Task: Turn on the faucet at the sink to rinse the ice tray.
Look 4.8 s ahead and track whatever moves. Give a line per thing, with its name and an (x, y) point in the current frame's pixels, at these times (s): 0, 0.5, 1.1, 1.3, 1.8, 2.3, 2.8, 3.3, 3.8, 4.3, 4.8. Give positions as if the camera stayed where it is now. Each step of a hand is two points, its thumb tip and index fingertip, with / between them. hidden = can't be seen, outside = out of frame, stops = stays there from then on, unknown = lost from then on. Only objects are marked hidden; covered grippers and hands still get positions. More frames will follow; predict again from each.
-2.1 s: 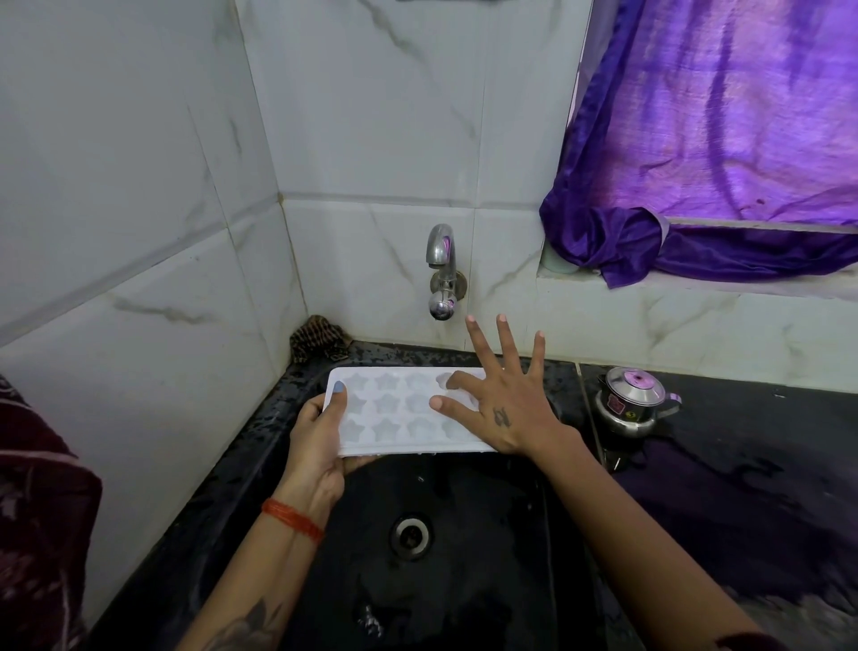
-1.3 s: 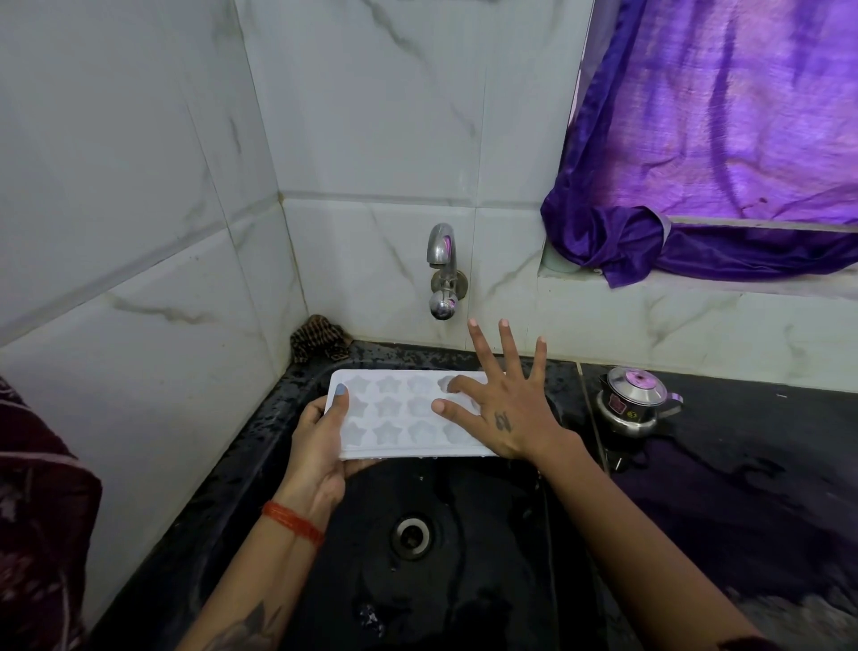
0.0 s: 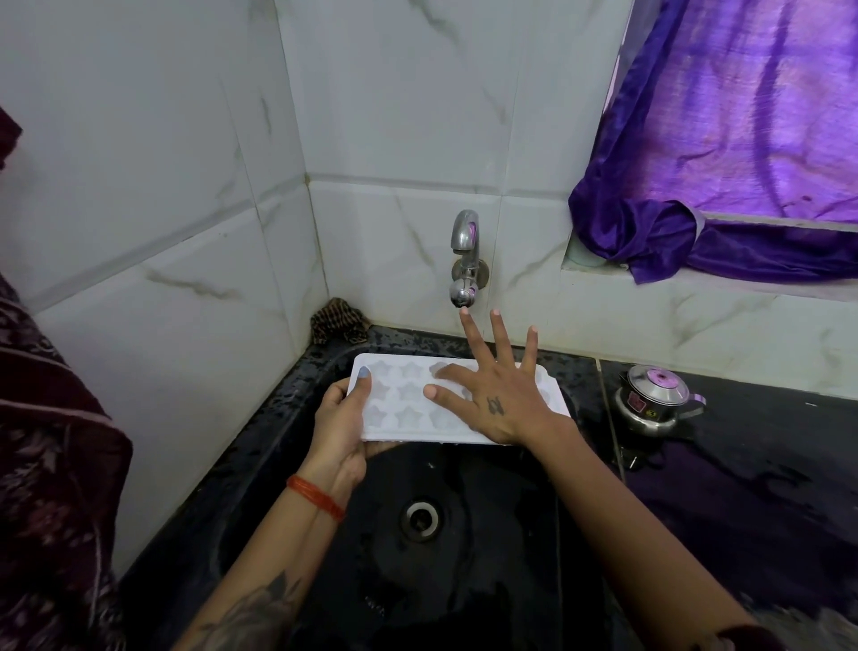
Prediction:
white ice cube tray: (456, 401) (454, 400) (456, 409) (459, 410) (461, 412) (462, 413) (468, 412) (469, 417) (467, 412) (471, 414) (475, 415)
right hand: (426, 387)/(425, 371) (422, 390)/(424, 375) (425, 399)/(430, 384) (426, 399)/(426, 380) (427, 400)/(432, 389) (427, 403)/(425, 385) (399, 400)/(402, 379) (400, 401)/(406, 384) (401, 393)/(399, 383) (399, 395)/(405, 384) (383, 382)/(386, 381)

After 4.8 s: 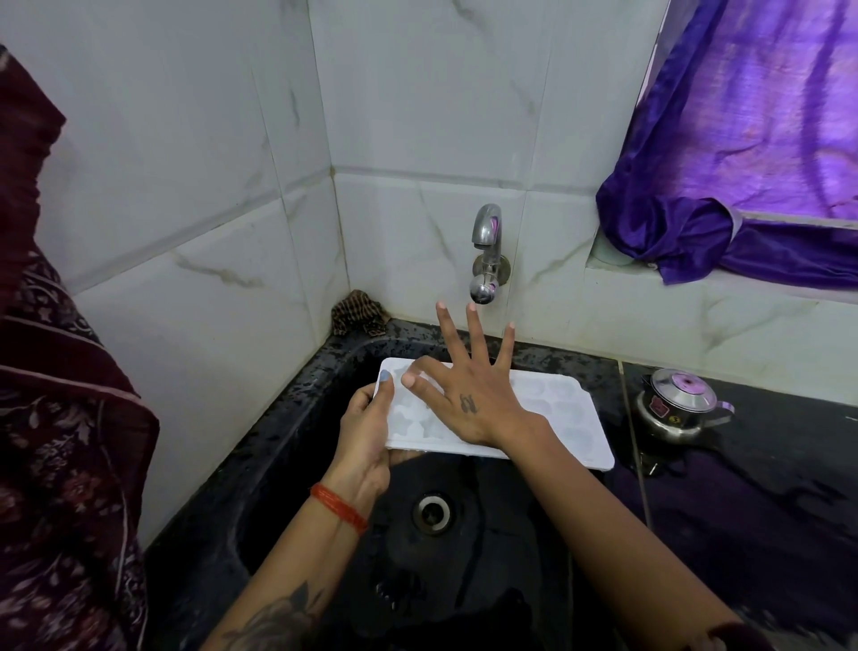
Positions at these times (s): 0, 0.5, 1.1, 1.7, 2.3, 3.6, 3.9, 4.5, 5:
white ice cube tray: (489, 411) (495, 417) (490, 413) (488, 409) (456, 401) stops
left hand: (389, 364)/(399, 379) (395, 372)/(405, 382) (391, 367)/(401, 379) (391, 366)/(400, 378) (360, 367)/(371, 379) (352, 366)/(365, 377) (358, 369)/(366, 380) stops
right hand: (398, 373)/(403, 373) (394, 373)/(397, 366) (398, 375)/(393, 366) (400, 378)/(393, 367) (518, 390)/(535, 390) (521, 395)/(517, 405) (518, 397)/(524, 407) (515, 395)/(522, 407) (502, 397)/(499, 402)

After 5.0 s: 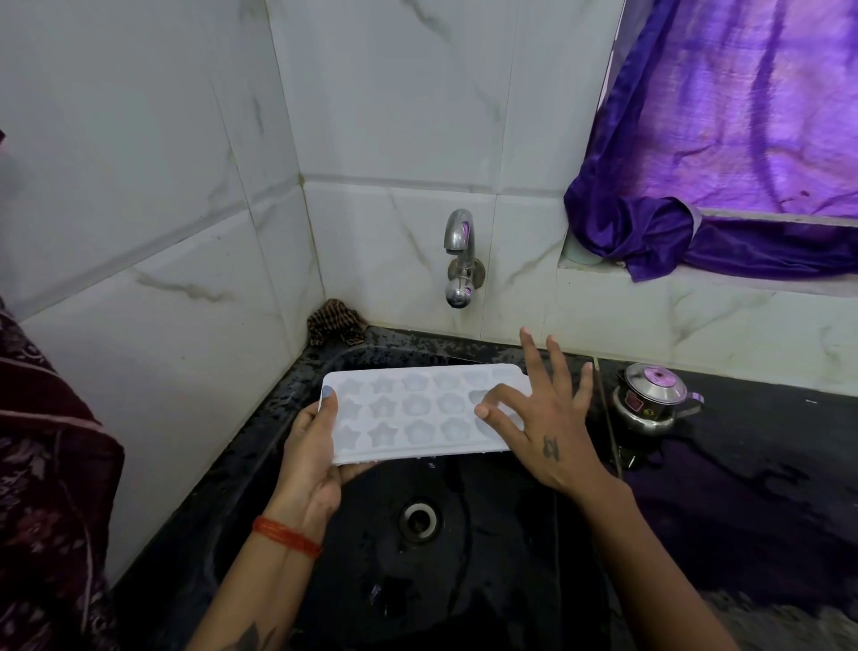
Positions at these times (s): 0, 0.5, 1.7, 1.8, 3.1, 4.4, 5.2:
right hand: (480, 403)/(478, 406) (477, 412)/(473, 411) (478, 418)/(462, 402) (476, 417)/(462, 405) (446, 423)/(447, 409) (405, 432)/(406, 414) (409, 432)/(410, 416)

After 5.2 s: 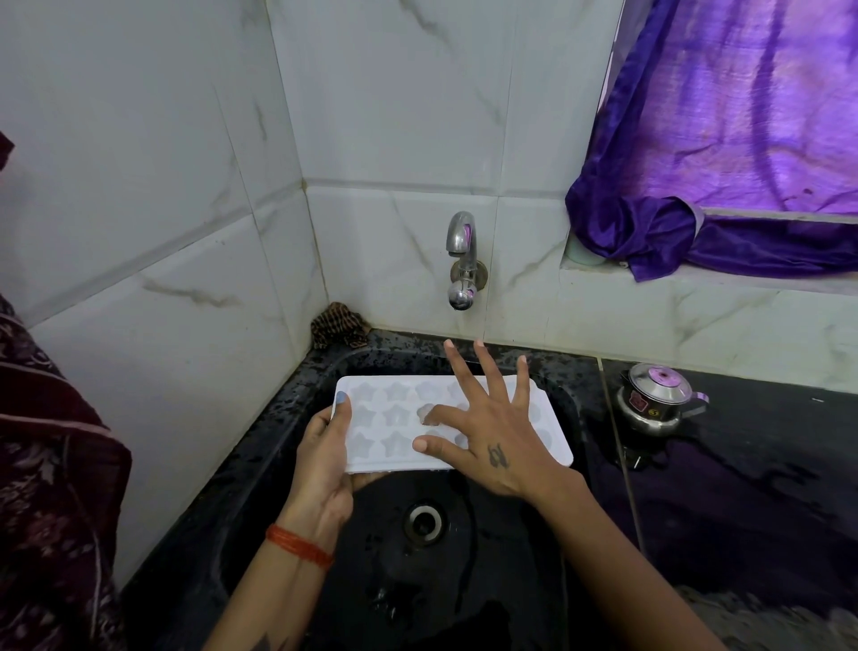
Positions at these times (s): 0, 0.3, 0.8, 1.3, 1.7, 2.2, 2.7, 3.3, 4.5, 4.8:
right hand: (413, 434)/(415, 419) (415, 434)/(419, 415) (389, 436)/(398, 406) (384, 441)/(389, 420) (383, 442)/(381, 417) (383, 441)/(394, 417) (347, 450)/(347, 416) (351, 447)/(346, 416) (371, 433)/(374, 410) (457, 414)/(467, 396)

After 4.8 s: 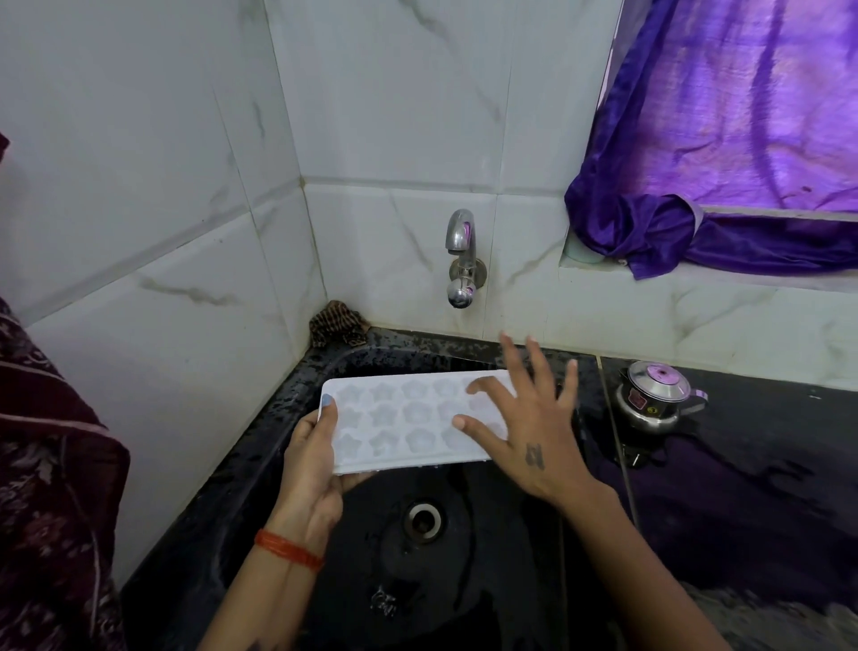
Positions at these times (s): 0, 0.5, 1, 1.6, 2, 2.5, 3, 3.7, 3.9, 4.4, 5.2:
white ice cube tray: (436, 419) (420, 413) (418, 407) (417, 405) (417, 406) (418, 408) stops
left hand: (334, 391)/(346, 405) (318, 389)/(334, 397) (318, 386)/(332, 389) (316, 386)/(329, 391) (316, 384)/(330, 389) (318, 387)/(331, 393) stops
right hand: (457, 412)/(466, 394) (489, 423)/(491, 426) (490, 418)/(506, 423) (490, 419)/(505, 426) (493, 416)/(491, 414) (492, 424)/(504, 432) (471, 425)/(479, 416) (472, 426)/(477, 424) (471, 428)/(460, 418) (470, 429)/(482, 432) (471, 432)/(479, 431)

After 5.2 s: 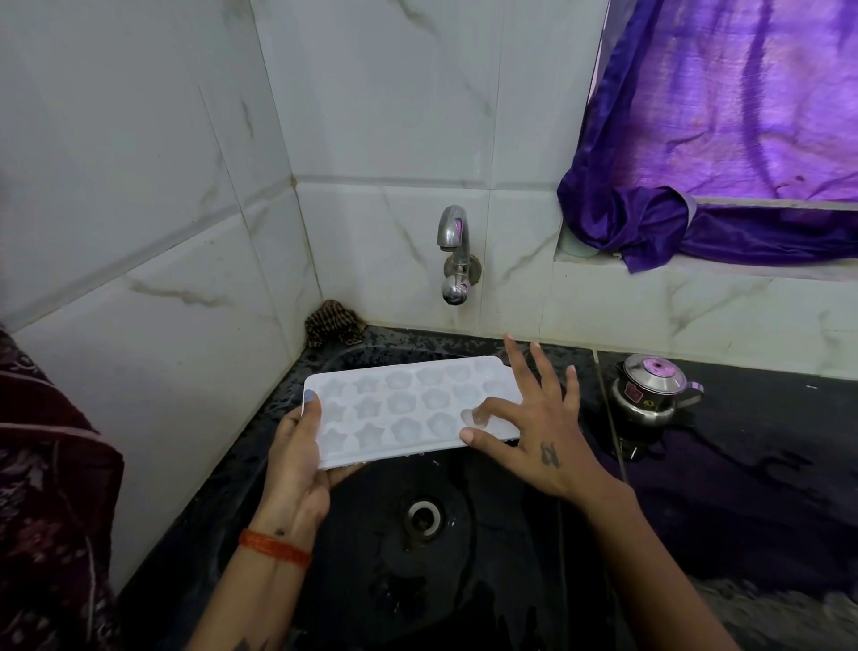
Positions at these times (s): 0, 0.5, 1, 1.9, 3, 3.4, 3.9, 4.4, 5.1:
white ice cube tray: (418, 408) (422, 410) (424, 409) (426, 413) (431, 414) (431, 414) (431, 413) (439, 414) (441, 417)
left hand: (316, 388)/(331, 392) (319, 387)/(335, 395) (321, 388)/(339, 393) (323, 390)/(341, 400) (326, 390)/(341, 399) (325, 389)/(339, 400) (329, 389)/(343, 398) (332, 389)/(350, 398) (333, 391)/(351, 399)
right hand: (465, 429)/(474, 428) (435, 435)/(430, 428) (434, 436)/(444, 435) (436, 438)/(432, 432) (399, 447)/(418, 446) (399, 447)/(397, 439) (400, 445)/(415, 442) (378, 444)/(384, 432) (371, 448)/(383, 449)

